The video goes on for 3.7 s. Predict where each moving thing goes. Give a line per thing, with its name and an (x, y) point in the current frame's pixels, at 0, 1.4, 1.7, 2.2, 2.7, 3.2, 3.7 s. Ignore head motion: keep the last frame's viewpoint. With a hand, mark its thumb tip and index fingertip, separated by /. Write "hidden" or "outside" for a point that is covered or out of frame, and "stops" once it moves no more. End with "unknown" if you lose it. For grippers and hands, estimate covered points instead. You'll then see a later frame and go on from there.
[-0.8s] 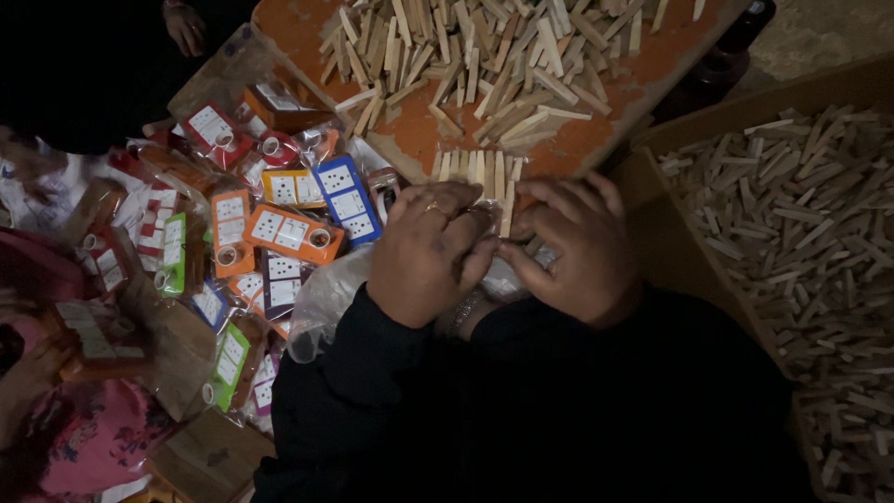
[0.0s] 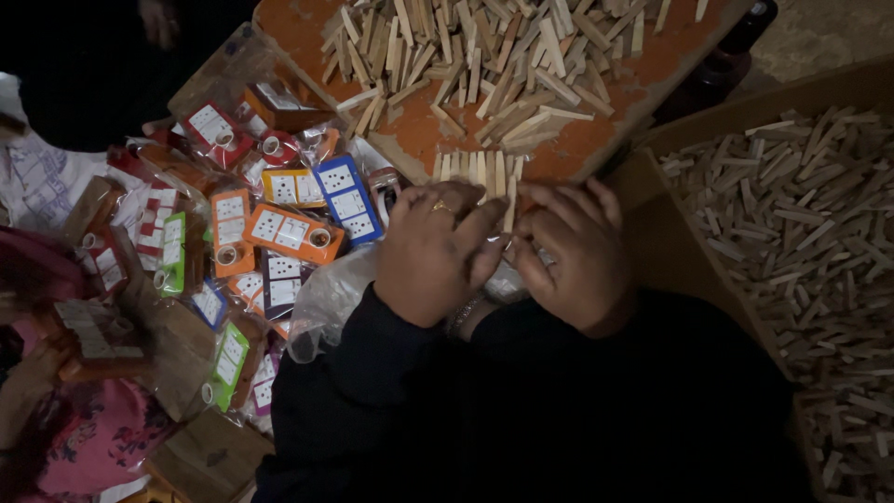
small wooden stick: hidden hidden hidden (399, 226) (470, 260) (478, 248) (473, 253)
left hand: (500, 240)/(501, 200) (455, 99)/(447, 92) (443, 64)/(435, 42) (380, 244)/(377, 240) (471, 260)/(456, 258) (479, 251)/(468, 249) (477, 250)/(463, 251)
right hand: (522, 242)/(527, 233) (518, 243)/(525, 234) (520, 247)/(524, 238) (501, 248)/(527, 213) (551, 205)/(543, 177) (528, 187)/(514, 161) (521, 195)/(527, 179)

